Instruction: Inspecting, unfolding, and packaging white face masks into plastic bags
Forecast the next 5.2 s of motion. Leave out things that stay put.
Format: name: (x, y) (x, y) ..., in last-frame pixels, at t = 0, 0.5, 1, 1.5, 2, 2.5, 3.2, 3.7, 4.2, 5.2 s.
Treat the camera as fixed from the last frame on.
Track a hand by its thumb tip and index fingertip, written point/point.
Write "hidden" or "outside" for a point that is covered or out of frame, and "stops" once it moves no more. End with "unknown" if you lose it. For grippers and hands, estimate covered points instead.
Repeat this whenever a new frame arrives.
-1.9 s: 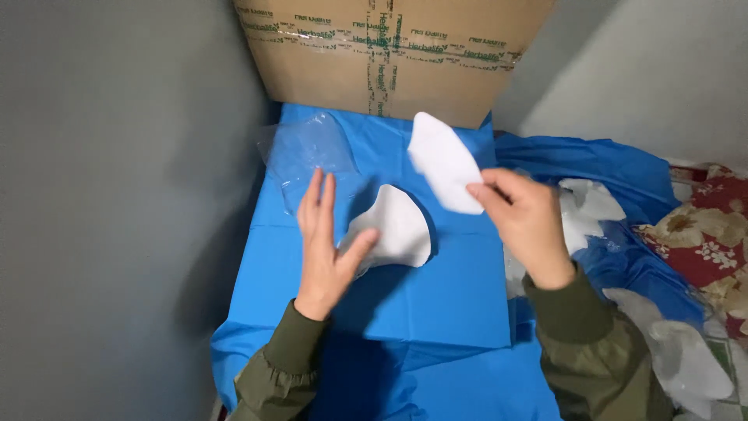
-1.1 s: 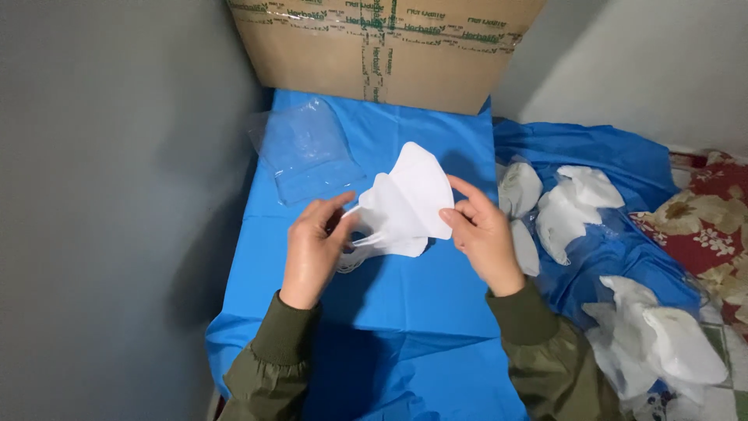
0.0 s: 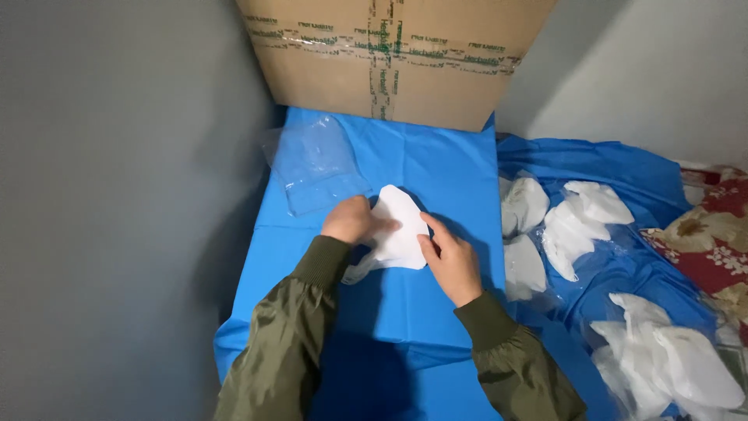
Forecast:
stack of white face masks: (395, 232) (398, 236) (407, 262) (406, 266) (407, 265) (408, 266) (399, 277) (395, 274) (377, 264) (370, 257)
clear plastic bag: (314, 164) (314, 164) (314, 164) (314, 164) (314, 164) (314, 164) (314, 164) (314, 164) (345, 184) (366, 199)
left hand: (402, 225)/(370, 214) (404, 238)/(377, 216) (406, 283)/(396, 248) (410, 289)/(399, 252) (407, 282)/(401, 255) (420, 279)/(399, 260) (353, 303)/(351, 271) (322, 221)/(312, 201) (345, 203)/(349, 197) (358, 242)/(320, 202)
right hand: (422, 242)/(422, 219) (427, 246)/(442, 203) (434, 283)/(434, 236) (426, 289)/(430, 240) (423, 287)/(432, 240) (423, 284)/(446, 231) (419, 277)/(415, 255) (414, 275)/(412, 256) (401, 270)/(403, 220) (392, 249)/(381, 235)

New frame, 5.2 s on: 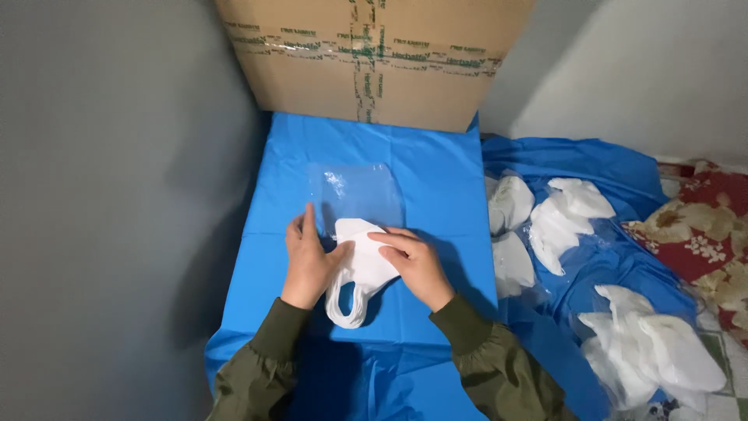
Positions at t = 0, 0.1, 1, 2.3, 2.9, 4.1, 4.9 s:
stack of white face masks: (360, 260) (361, 257) (352, 258) (352, 231) (330, 212) (333, 216) (339, 232)
clear plastic bag: (354, 201) (354, 201) (345, 203) (342, 210) (330, 213) (329, 219) (335, 235)
left hand: (347, 245)/(308, 206) (353, 251)/(306, 218) (346, 250)/(335, 239) (324, 266)/(309, 237) (327, 272)/(307, 230) (351, 266)/(308, 237) (323, 286)/(320, 258)
right hand: (381, 250)/(370, 237) (383, 250)/(372, 237) (391, 275)/(362, 237) (360, 237)/(333, 221) (334, 231)/(304, 213) (358, 257)/(349, 229) (351, 291)/(349, 257)

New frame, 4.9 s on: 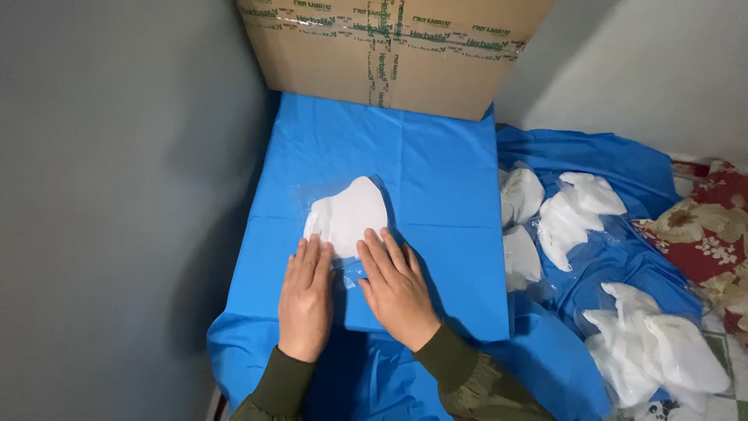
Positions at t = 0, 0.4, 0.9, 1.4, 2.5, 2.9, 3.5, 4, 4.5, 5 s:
stack of white face masks: (348, 218) (351, 218) (363, 216) (386, 231) (404, 246) (406, 245) (400, 239) (399, 243) (530, 277) (682, 338)
clear plastic bag: (345, 221) (348, 223) (361, 222) (383, 238) (401, 252) (403, 251) (397, 242) (396, 245) (527, 276) (681, 340)
left hand: (330, 273)/(328, 244) (338, 268)/(335, 221) (349, 253)/(355, 218) (371, 286)/(380, 243) (370, 299)/(381, 283) (386, 310)/(383, 281) (369, 277)/(360, 261) (383, 280)/(353, 235) (424, 327)/(406, 259) (367, 276)/(363, 248)
right hand: (359, 279)/(358, 243) (360, 286)/(357, 248) (373, 315)/(375, 278) (416, 315)/(411, 291) (434, 311)/(427, 288) (436, 301)/(433, 290) (425, 262)/(428, 265) (423, 258)/(429, 242) (526, 317)/(535, 276) (678, 348)/(694, 338)

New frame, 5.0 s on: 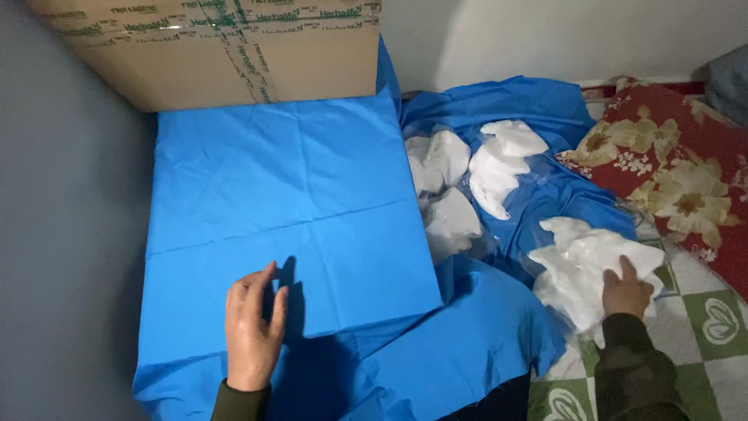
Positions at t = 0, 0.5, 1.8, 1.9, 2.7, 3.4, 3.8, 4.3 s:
stack of white face masks: (450, 225) (445, 223) (241, 261) (241, 259) (259, 239) (312, 188) (323, 175) (326, 167)
clear plastic bag: (453, 228) (446, 227) (285, 250) (285, 246) (183, 164) (204, 172) stops
left hand: (283, 292)/(271, 265) (285, 291)/(281, 271) (283, 254)/(274, 243) (268, 240)/(269, 232) (126, 159)/(134, 154) (267, 266)/(248, 239) (268, 265)/(254, 246) (267, 264)/(254, 247)
right hand: (611, 270)/(625, 256) (460, 242)/(468, 222) (319, 247)/(331, 215) (319, 239)/(330, 208) (323, 230)/(333, 190) (379, 182)/(388, 157) (390, 164)/(392, 145) (389, 158)/(402, 142)

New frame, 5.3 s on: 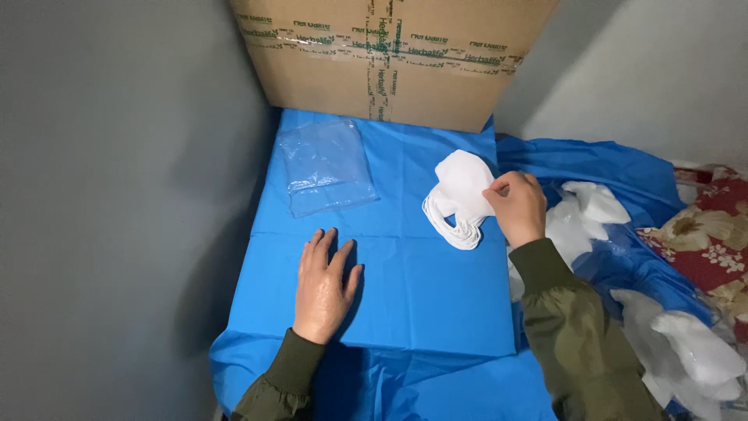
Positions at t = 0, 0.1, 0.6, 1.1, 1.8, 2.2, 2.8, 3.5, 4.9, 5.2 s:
white face mask: (464, 182) (467, 181) (408, 238) (391, 249) (393, 248) (393, 248) (393, 248) hidden hidden hidden
white face mask: hidden hidden hidden hidden hidden (466, 185) (439, 216) (400, 244) (393, 254) (393, 254)
left hand: (359, 264)/(351, 244) (358, 265)/(350, 245) (376, 261)/(365, 230) (341, 259)/(347, 250) (351, 266)/(349, 251) (351, 267)/(349, 251) (363, 269)/(343, 232) (344, 262)/(342, 244) (347, 263)/(343, 251) (347, 264)/(343, 251)
right hand: (486, 191)/(494, 191) (488, 191)/(498, 191) (433, 247)/(436, 237) (420, 255)/(411, 247) (483, 197)/(502, 173) (479, 199)/(492, 188) (455, 224)/(465, 218) (422, 250)/(410, 239) (482, 199)/(492, 192) (481, 199)/(489, 199)

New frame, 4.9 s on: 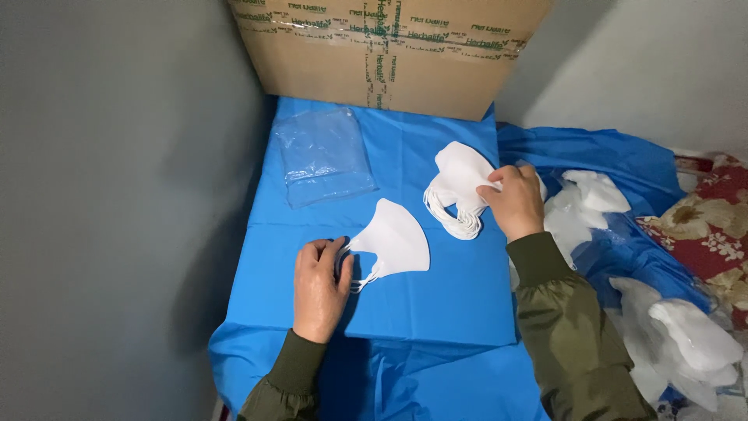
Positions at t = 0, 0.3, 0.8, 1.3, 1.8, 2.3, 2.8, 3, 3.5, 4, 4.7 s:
white face mask: (465, 173) (464, 173) (420, 218) (397, 229) (391, 237) (394, 238) (394, 238) (394, 238) hidden hidden hidden
white face mask: hidden hidden hidden hidden hidden hidden (464, 173) (463, 174) (414, 219) (392, 238) (389, 236)
left hand: (346, 254)/(342, 242) (347, 254)/(342, 242) (371, 260)/(346, 214) (345, 247)/(341, 226) (343, 255)/(341, 240) (346, 253)/(340, 240) (344, 253)/(340, 239) (343, 254)/(340, 240) (388, 269)/(350, 208) (344, 253)/(345, 234) (346, 253)/(349, 241)
right hand: (482, 188)/(492, 181) (481, 188)/(489, 188) (448, 224)/(460, 218) (424, 239)/(416, 231) (417, 250)/(412, 239) (483, 184)/(500, 167) (481, 186)/(489, 185) (482, 189)/(487, 188) (433, 239)/(439, 219) (416, 240)/(408, 227) (413, 241)/(415, 225)

